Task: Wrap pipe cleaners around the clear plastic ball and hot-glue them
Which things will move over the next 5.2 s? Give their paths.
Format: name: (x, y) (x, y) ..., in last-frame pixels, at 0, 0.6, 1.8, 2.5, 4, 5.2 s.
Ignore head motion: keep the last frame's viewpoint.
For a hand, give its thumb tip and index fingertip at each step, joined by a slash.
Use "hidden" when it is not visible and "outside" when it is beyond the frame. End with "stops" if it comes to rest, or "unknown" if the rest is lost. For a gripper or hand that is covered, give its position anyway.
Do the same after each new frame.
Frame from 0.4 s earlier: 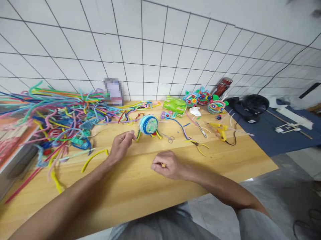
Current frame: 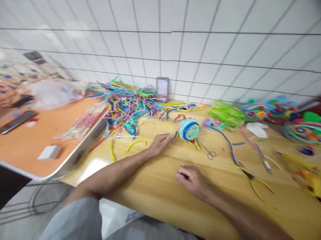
left hand: (173, 136)/(171, 145) (172, 134)/(171, 143) (149, 106)/(145, 111) (146, 100)/(143, 98) (129, 111)/(128, 110) (142, 104)/(139, 103)
right hand: (174, 172)/(182, 181) (174, 172)/(179, 181) (172, 173)/(177, 181) (173, 172)/(177, 181) (171, 171)/(176, 179) (172, 169)/(178, 178)

